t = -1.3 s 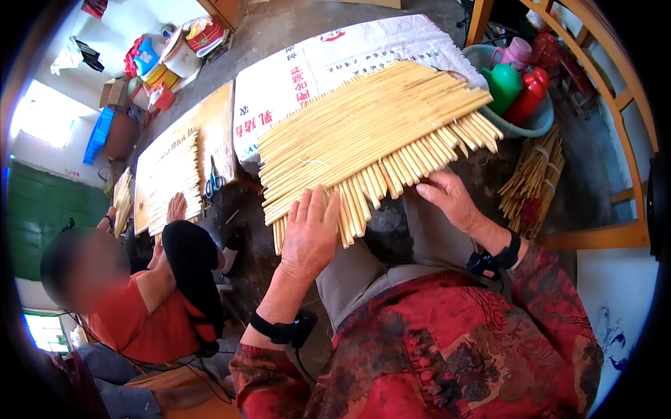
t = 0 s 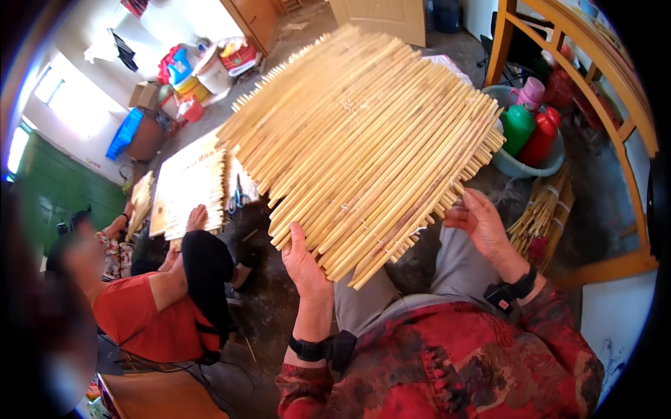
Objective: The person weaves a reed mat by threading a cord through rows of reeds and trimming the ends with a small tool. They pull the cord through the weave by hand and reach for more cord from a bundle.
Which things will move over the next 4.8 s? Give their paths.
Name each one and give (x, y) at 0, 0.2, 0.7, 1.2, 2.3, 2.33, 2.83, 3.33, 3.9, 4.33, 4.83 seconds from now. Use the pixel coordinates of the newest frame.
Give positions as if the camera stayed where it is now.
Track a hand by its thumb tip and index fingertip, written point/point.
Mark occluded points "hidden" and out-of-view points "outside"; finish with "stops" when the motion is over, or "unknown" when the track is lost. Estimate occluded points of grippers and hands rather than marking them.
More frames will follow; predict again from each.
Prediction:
woven reed mat: (362, 147) (390, 183) (392, 192) (381, 188) (378, 190) (378, 191) stops
left hand: (294, 224)/(299, 212) (334, 232)/(336, 223) (356, 251)/(360, 241) (360, 252)/(367, 242) (363, 255)/(367, 244) (363, 255)/(367, 244) (360, 252)/(371, 245) (359, 250)/(369, 244) stops
right hand: (468, 196)/(454, 192) (476, 214)/(469, 216) (393, 218)/(397, 215) (389, 218)/(391, 217) (387, 216)/(389, 213) (387, 216)/(389, 213) (387, 210)/(387, 206) (383, 214)/(384, 216) (390, 223)/(394, 223) (379, 215)/(381, 216) (356, 216)/(358, 215)

